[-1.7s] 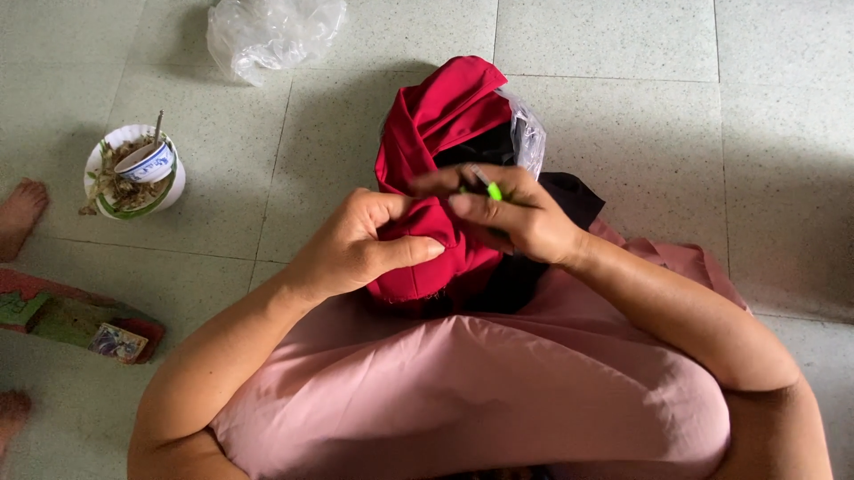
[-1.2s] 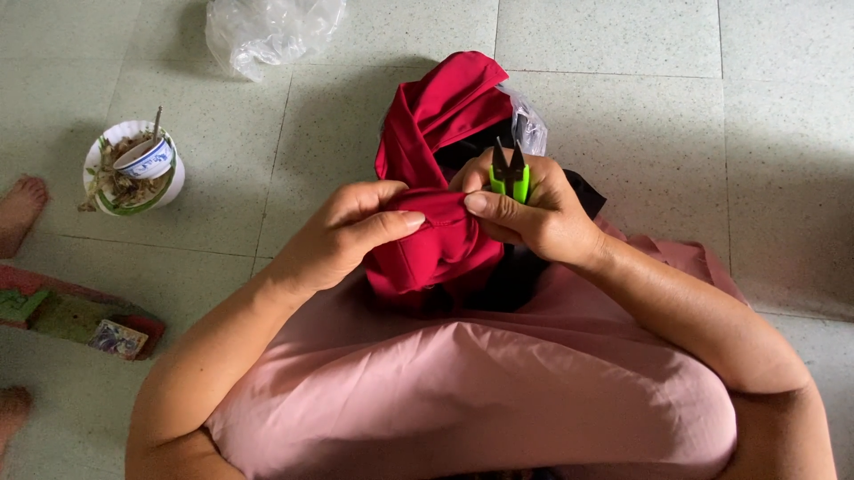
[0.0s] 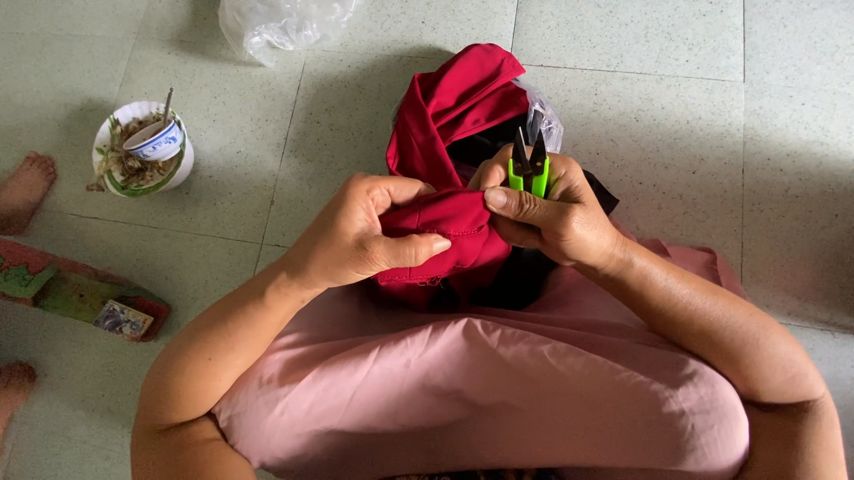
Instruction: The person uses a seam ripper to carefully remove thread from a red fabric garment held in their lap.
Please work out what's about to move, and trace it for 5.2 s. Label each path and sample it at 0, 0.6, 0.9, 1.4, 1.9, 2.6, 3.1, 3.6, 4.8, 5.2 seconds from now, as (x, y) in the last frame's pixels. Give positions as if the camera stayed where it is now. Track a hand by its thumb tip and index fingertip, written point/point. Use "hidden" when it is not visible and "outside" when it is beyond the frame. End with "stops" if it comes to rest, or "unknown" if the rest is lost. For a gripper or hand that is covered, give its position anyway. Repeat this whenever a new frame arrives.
red fabric garment: (440, 197) (446, 195) (437, 186) (421, 182) (417, 171) (427, 167) (428, 165) (445, 179) (430, 164) (456, 199)
green-handled thread snips: (528, 167) (527, 162) (509, 179) (486, 213) (480, 194) (492, 185) (504, 191) (514, 153) (499, 164) (517, 186)
left hand: (445, 252)/(446, 234) (443, 244)/(440, 236) (443, 211)/(423, 215) (430, 199)/(407, 209) (436, 177)/(427, 185) (447, 174)/(435, 182) (446, 174)/(435, 180) (447, 150)/(438, 150) (461, 166)/(453, 186) (443, 183)/(421, 228)
right hand: (486, 189)/(486, 197) (482, 185)/(482, 188) (490, 183)/(475, 133) (453, 217)/(439, 166) (452, 199)/(434, 156) (456, 202)/(445, 146) (453, 182)/(443, 147) (455, 180)/(469, 160) (434, 201)/(466, 201) (446, 240)/(482, 242)

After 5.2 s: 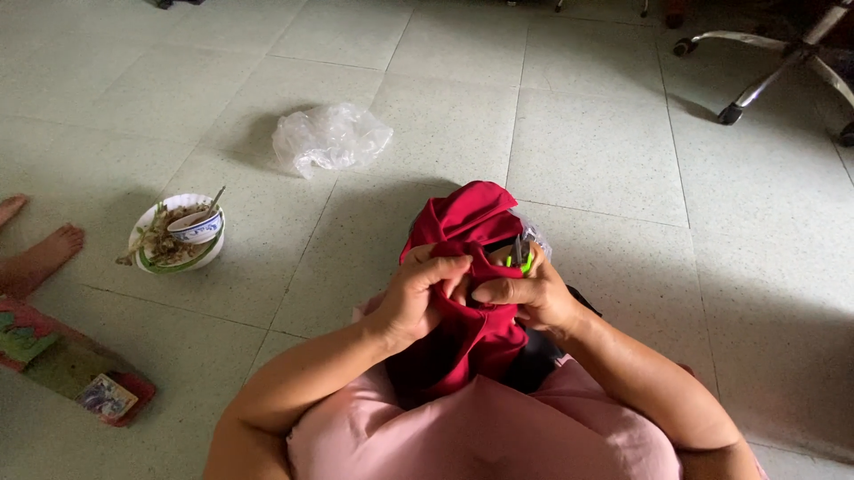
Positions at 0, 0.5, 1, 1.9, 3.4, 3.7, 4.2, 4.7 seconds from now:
red fabric garment: (475, 267) (459, 246) (476, 272) (472, 275) (459, 254) (450, 255) (454, 257) (462, 264)
green-handled thread snips: (519, 259) (505, 260) (522, 259) (520, 247) (499, 277) (494, 287) (478, 262) (480, 256)
left hand: (465, 256)/(445, 289) (483, 255)/(462, 293) (461, 256)/(433, 298) (466, 251)/(468, 264) (451, 269)/(437, 287) (452, 267)/(429, 290) (454, 275)/(433, 295) (460, 274)/(441, 297)
right hand: (468, 293)/(493, 298) (475, 290)/(502, 293) (489, 301)/(523, 298) (477, 255)/(492, 270) (480, 279)/(487, 257) (476, 287)/(481, 266) (481, 272)/(484, 258) (487, 266)/(490, 256)

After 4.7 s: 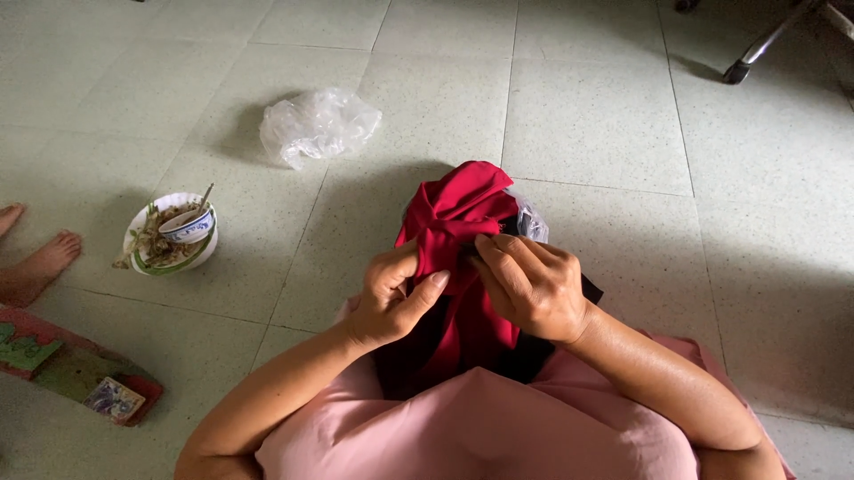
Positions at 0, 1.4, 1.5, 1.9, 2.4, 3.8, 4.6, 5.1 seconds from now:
green-handled thread snips: (471, 249) (496, 275) (509, 262) (494, 268) (505, 257) (482, 260) (469, 249) hidden
left hand: (448, 270)/(431, 295) (456, 286)/(457, 267) (453, 302)/(453, 277) (468, 298)/(470, 272) (471, 275)/(471, 269) (455, 246)/(450, 246) (468, 245)/(461, 233) (460, 247)/(459, 238)
right hand: (479, 259)/(481, 249) (461, 291)/(465, 280) (473, 273)/(472, 264) (471, 267)/(470, 263) (474, 254)/(474, 256) (463, 265)/(449, 234) (457, 250)/(439, 221) (462, 246)/(448, 228)

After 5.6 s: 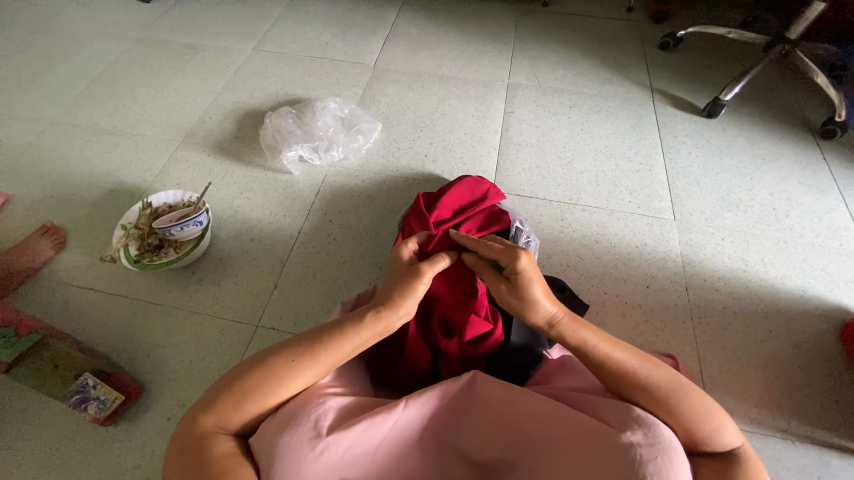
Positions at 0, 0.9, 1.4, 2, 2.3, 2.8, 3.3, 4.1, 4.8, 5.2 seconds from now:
red fabric garment: (454, 283) (455, 280) (459, 279) (450, 272) (456, 268) stops
green-handled thread snips: hidden hidden hidden (500, 258) (512, 258) (521, 224) (521, 228) (517, 226) (510, 232) (511, 232)
left hand: (461, 257)/(458, 246) (458, 256)/(456, 252) (460, 263)/(459, 259) (453, 242)/(449, 238) (460, 210)/(449, 209) (476, 238)/(464, 226) (476, 251)/(466, 229) (473, 245)/(461, 227) (475, 225)/(461, 224) (474, 238)/(459, 229)
right hand: (463, 255)/(450, 233) (465, 254)/(451, 233) (468, 251)/(453, 229) (476, 270)/(475, 234) (491, 223)/(489, 258) (494, 236)/(497, 245) (487, 238)/(491, 245) (485, 237)/(490, 245) (478, 240)/(484, 244) (480, 243)/(486, 247)

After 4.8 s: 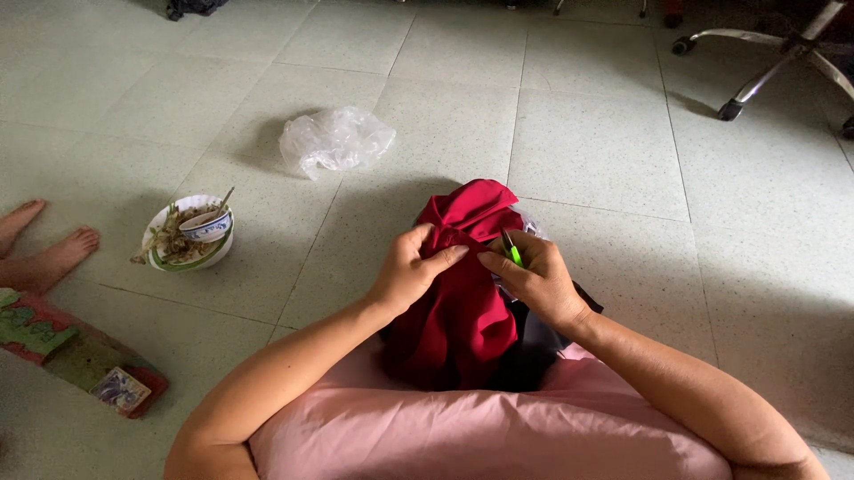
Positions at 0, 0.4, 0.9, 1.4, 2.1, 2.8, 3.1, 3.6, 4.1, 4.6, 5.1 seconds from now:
green-handled thread snips: (512, 251) (513, 250) (513, 253) (506, 260) (502, 282) (508, 280) (512, 275) (513, 274) (506, 274) (504, 275) (508, 268)
left hand: (476, 244)/(463, 243) (476, 256)/(460, 247) (474, 261)/(461, 254) (478, 252)/(471, 244) (485, 318)/(491, 298) (476, 304)/(477, 286) (466, 315)/(469, 298) (464, 280)/(462, 263) (467, 285)/(470, 263) (471, 286)/(475, 265) (476, 279)/(466, 266)
right hand: (481, 258)/(487, 262) (483, 261)/(489, 264) (482, 264)/(486, 264) (479, 266)/(488, 271) (470, 318)/(460, 285) (486, 296)/(489, 290) (484, 287)/(489, 279) (492, 280)/(491, 277) (489, 282)/(484, 276) (487, 282)/(483, 274) (488, 273)/(487, 266)

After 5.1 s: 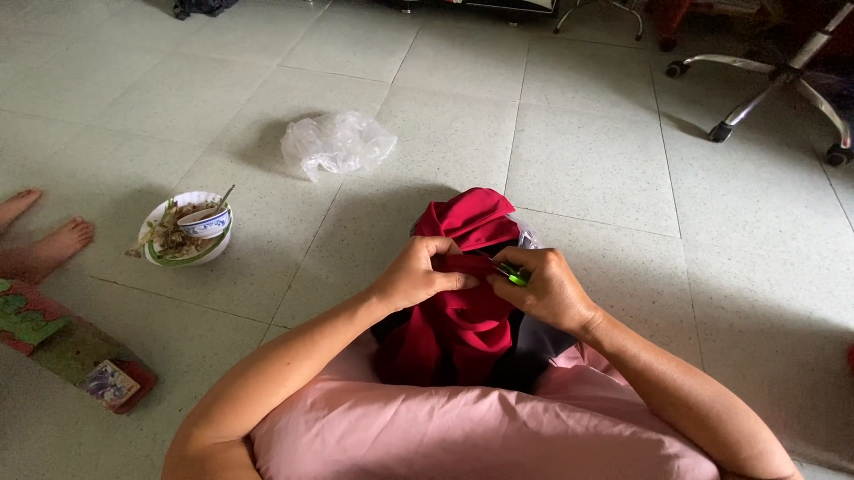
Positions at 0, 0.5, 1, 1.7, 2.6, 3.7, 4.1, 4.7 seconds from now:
green-handled thread snips: (511, 275) (512, 275) (509, 274) (520, 268) (525, 265) (525, 262) (527, 262) (507, 270)
left hand: (481, 285)/(471, 271) (475, 282)/(469, 267) (477, 285)/(473, 268) (477, 281)/(467, 271) (468, 280)/(469, 263) (469, 273)/(460, 256) (465, 272)/(459, 257) (467, 281)/(457, 265)
right hand: (492, 279)/(490, 272) (494, 282)/(491, 272) (493, 281)/(492, 273) (505, 274)/(502, 268) (510, 269)/(506, 264) (510, 266)/(508, 260) (513, 265)/(510, 261) (495, 280)/(494, 273)

